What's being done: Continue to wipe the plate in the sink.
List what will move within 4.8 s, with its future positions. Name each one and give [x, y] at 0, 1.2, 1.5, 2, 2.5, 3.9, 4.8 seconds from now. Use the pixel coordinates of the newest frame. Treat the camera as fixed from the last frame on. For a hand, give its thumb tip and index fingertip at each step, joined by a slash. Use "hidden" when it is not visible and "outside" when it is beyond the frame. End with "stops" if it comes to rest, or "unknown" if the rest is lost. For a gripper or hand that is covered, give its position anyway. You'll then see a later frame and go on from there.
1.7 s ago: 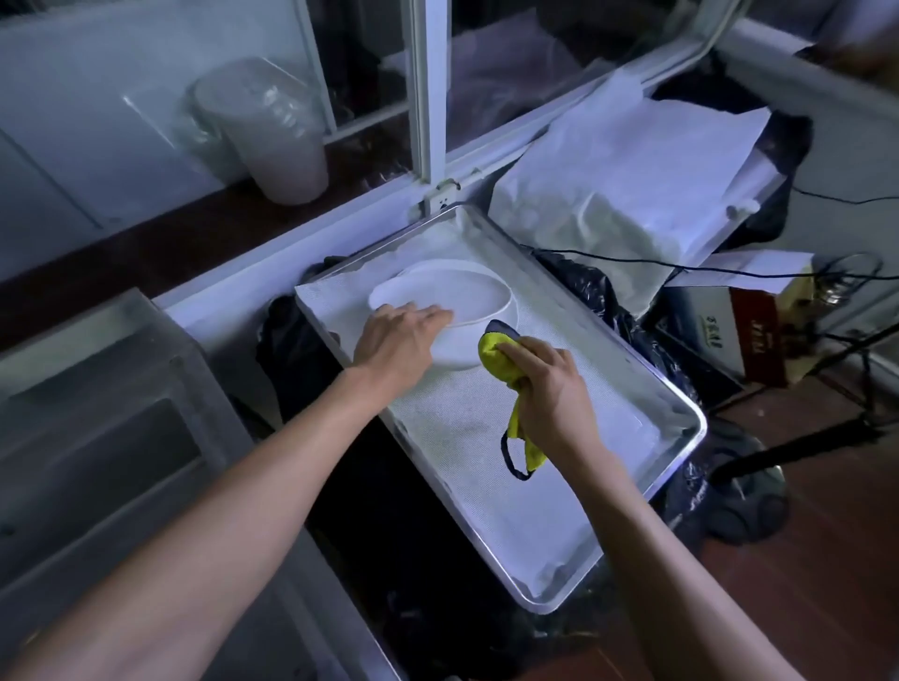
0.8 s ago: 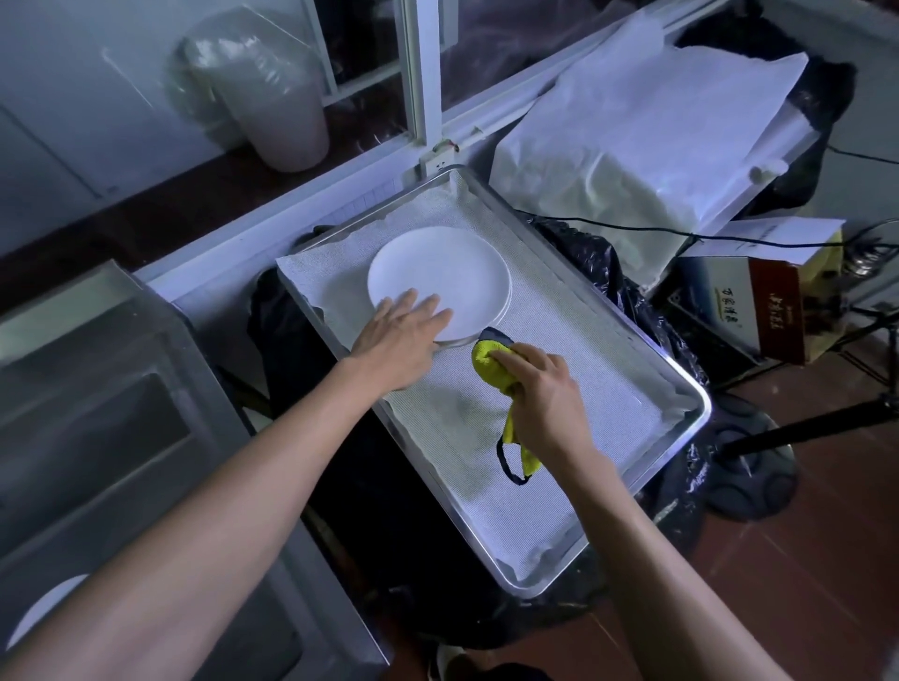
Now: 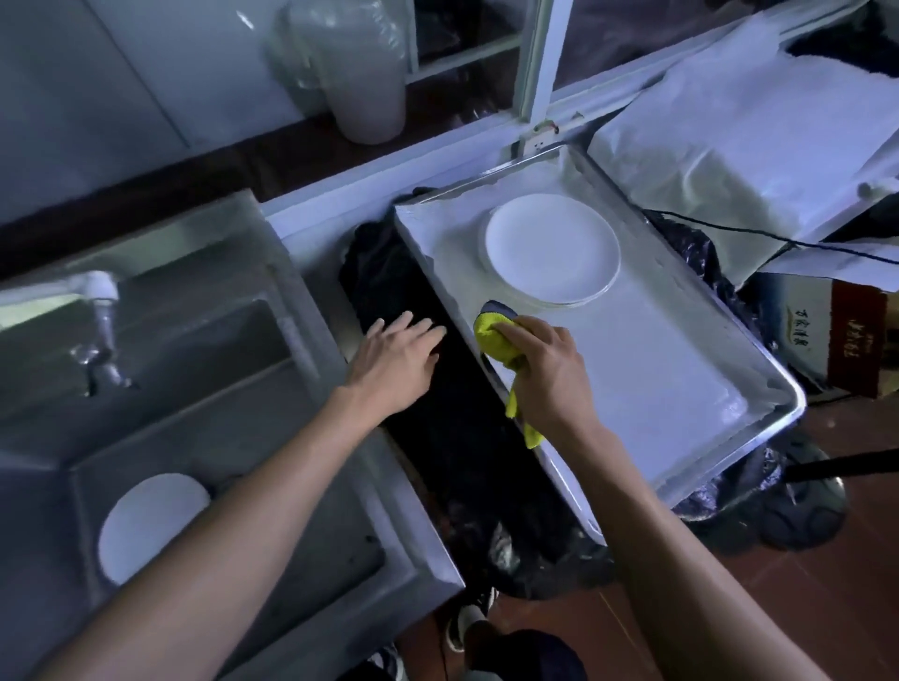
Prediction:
yellow and grey cloth: [497, 340] [133, 503] [132, 502] [143, 512] [154, 514] [111, 522] [27, 527]
white plate: [152, 525] [152, 525] [152, 525] [152, 525] [148, 531] [127, 526] [116, 494]
left hand: [431, 359]/[437, 330] [94, 560]/[92, 534] [102, 570]/[92, 558] [114, 581]/[109, 575] [115, 579]/[112, 570] [122, 574]/[116, 546] [81, 567]/[74, 527]
right hand: [537, 378]/[499, 325] [167, 497]/[124, 492] [163, 492]/[124, 493] [173, 500]/[137, 504] [183, 504]/[148, 507] [150, 519]/[108, 508] [64, 535]/[22, 528]

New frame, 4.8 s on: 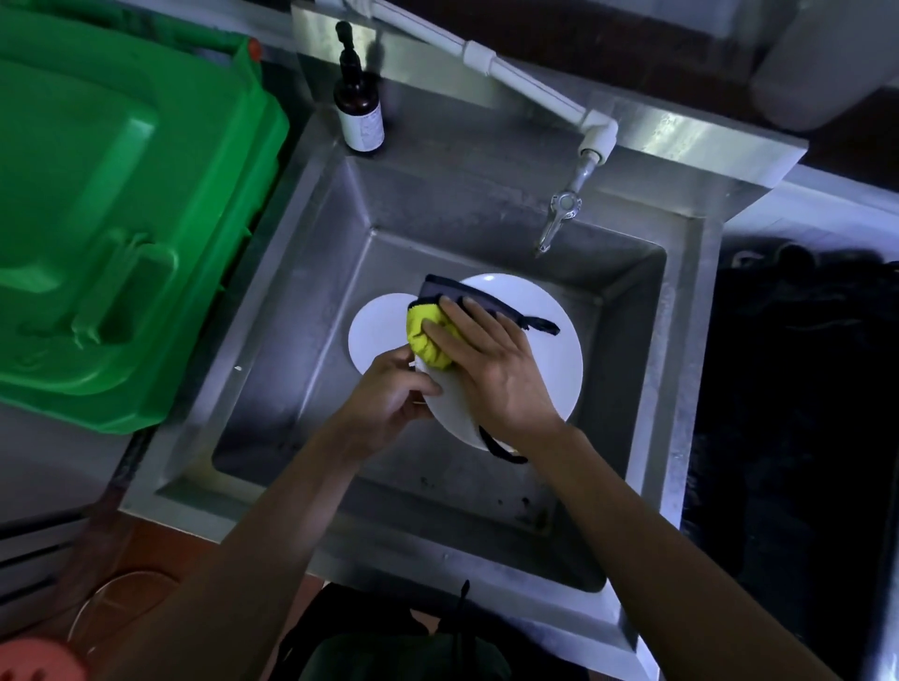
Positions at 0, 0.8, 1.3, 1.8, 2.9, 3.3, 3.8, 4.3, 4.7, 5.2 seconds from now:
yellow and grey cloth: [438, 326] [492, 294] [448, 344] [408, 380] [448, 323] [388, 338] [400, 295] [457, 293] [446, 339] [422, 361]
white plate: [506, 359] [459, 344] [449, 322] [430, 324] [412, 361] [431, 365] [419, 378] [408, 351] [416, 333] [414, 319]
left hand: [440, 390]/[459, 355] [420, 384]/[432, 345] [412, 354]/[421, 330] [386, 341]/[395, 327] [378, 384]/[392, 347] [376, 389]/[396, 356] [378, 391]/[394, 356] [376, 380]/[390, 342] [379, 366]/[388, 332] [381, 359]/[383, 327]
right hand: [457, 360]/[433, 322] [503, 333]/[497, 290] [458, 399]/[450, 341] [430, 439]/[408, 381] [468, 367]/[448, 317] [411, 380]/[385, 333] [434, 338]/[401, 281] [473, 331]/[469, 284] [451, 389]/[450, 333] [427, 405]/[429, 358]

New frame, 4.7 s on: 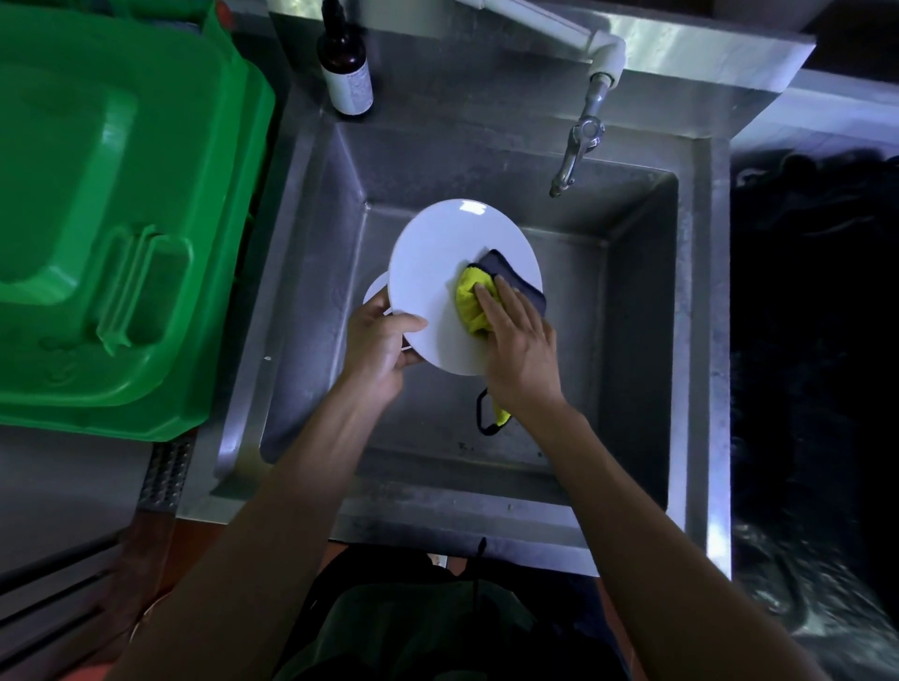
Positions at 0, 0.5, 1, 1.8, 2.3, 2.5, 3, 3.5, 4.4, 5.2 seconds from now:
yellow and grey cloth: [482, 292] [462, 318] [514, 308] [489, 279] [489, 285] [518, 277] [520, 301] [512, 315] [501, 315] [533, 285]
white plate: [461, 285] [454, 272] [448, 295] [445, 331] [449, 319] [459, 298] [468, 289] [455, 268] [456, 266] [468, 289]
left hand: [424, 327]/[423, 293] [421, 321]/[418, 288] [401, 335]/[405, 306] [408, 332]/[434, 307] [411, 314]/[449, 290] [394, 299]/[400, 290] [446, 287]/[455, 291] [450, 285]/[443, 268] [440, 284]/[440, 266] [433, 322]/[446, 296]
right hand: [494, 342]/[485, 286] [475, 361]/[469, 313] [518, 323]/[542, 274] [508, 299]/[493, 248] [517, 310]/[498, 269] [537, 310]/[531, 262] [545, 328]/[533, 277] [534, 331]/[523, 273] [519, 340]/[511, 289] [544, 304]/[533, 249]

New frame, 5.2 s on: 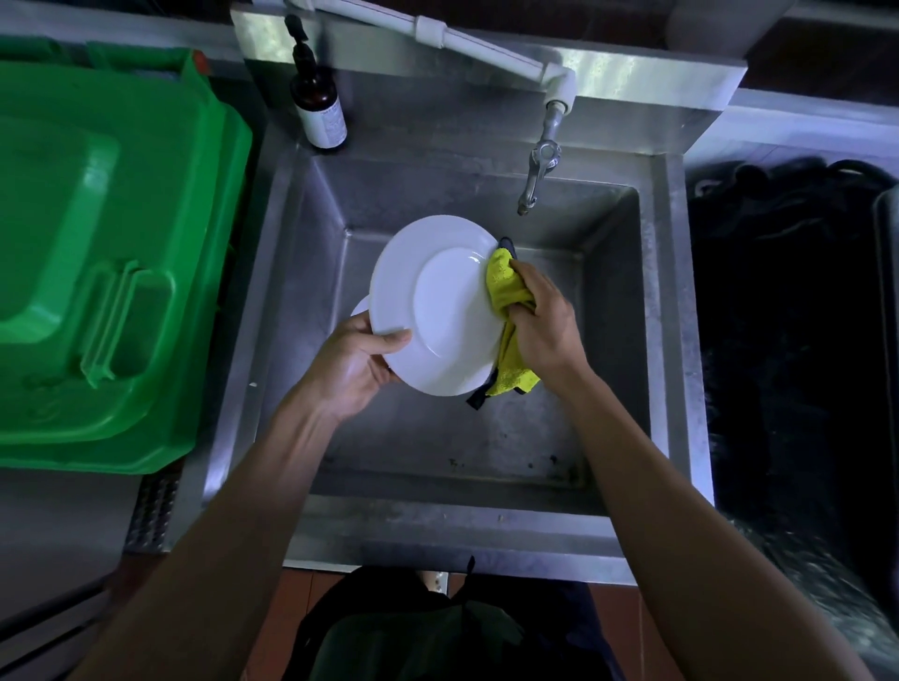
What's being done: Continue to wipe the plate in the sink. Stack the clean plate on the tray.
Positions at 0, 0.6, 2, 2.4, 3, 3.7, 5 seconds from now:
yellow and grey cloth: [506, 298] [436, 277] [434, 319] [429, 334] [501, 317] [730, 294] outside
white plate: [442, 305] [442, 336] [423, 317] [418, 305] [443, 302] [662, 253] outside
left hand: [411, 338]/[423, 313] [429, 347]/[437, 322] [410, 342]/[412, 319] [400, 325]/[404, 303] [412, 326]/[423, 303] [636, 294]/[612, 299] outside
right hand: [517, 315]/[503, 264] [466, 300]/[437, 257] [454, 352]/[433, 304] [455, 371]/[432, 322] [525, 347]/[510, 301] [757, 327]/[754, 256] outside

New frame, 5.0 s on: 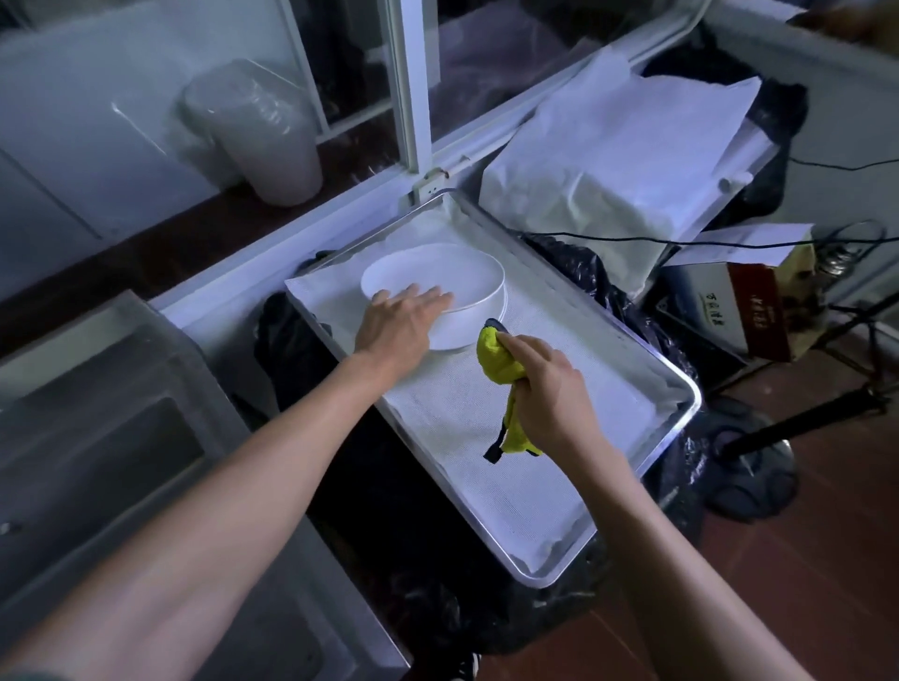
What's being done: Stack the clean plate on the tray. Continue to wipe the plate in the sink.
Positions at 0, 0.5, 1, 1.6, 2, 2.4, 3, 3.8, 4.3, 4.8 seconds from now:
yellow and grey cloth: [499, 361] [505, 369] [480, 374] [233, 449] [67, 590] [12, 677] outside [44, 676] outside outside
white plate: outside outside outside outside outside outside outside [80, 680] outside [28, 650]
left hand: [409, 314]/[447, 291] [436, 339]/[452, 307] [427, 356]/[431, 328] [199, 509]/[209, 480] [37, 671]/[46, 632] outside outside outside outside outside
right hand: [535, 385]/[500, 333] [542, 394]/[508, 346] [520, 400]/[481, 350] [277, 458]/[219, 417] [114, 584]/[53, 567] [50, 662]/[3, 655] [60, 679]/outside [79, 653]/[31, 667] [64, 677]/[26, 677] outside

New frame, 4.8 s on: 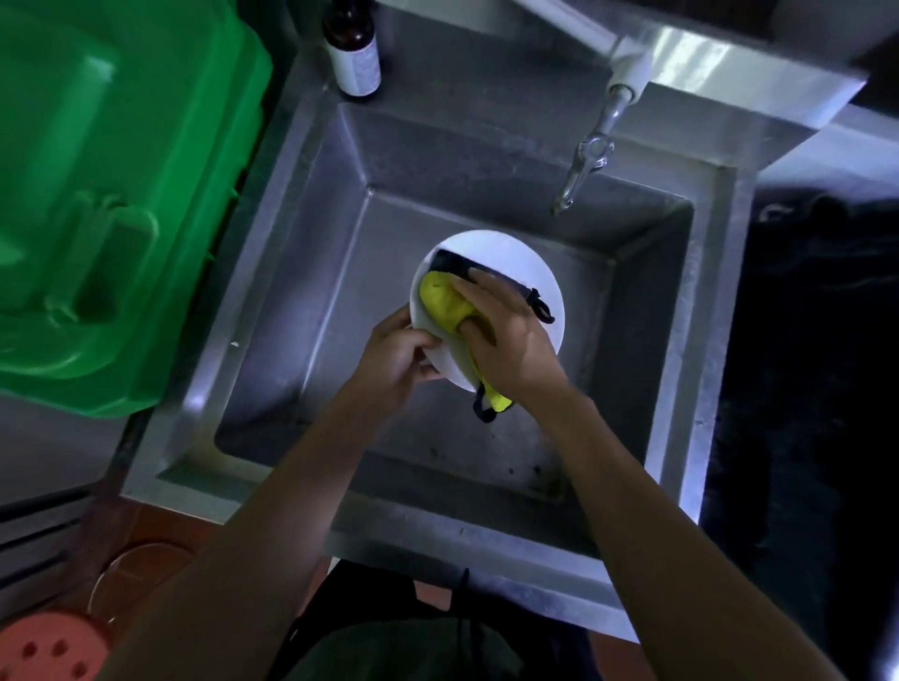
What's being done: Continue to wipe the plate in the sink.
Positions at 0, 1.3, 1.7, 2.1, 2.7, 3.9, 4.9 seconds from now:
yellow and grey cloth: [451, 299] [465, 229] [478, 274] [416, 307] [473, 291] [392, 255] [412, 307]
white plate: [489, 309] [463, 315] [441, 283] [437, 270] [432, 305] [413, 342] [402, 268]
left hand: [435, 344]/[451, 309] [402, 349]/[423, 307] [390, 336]/[407, 290] [380, 332]/[399, 289] [376, 352]/[393, 315] [357, 375]/[379, 329] [362, 340]/[366, 289]
right hand: [470, 319]/[453, 281] [481, 266]/[477, 218] [486, 317]/[486, 271] [422, 352]/[420, 307] [492, 329]/[489, 274] [418, 288]/[403, 234] [412, 347]/[424, 302]

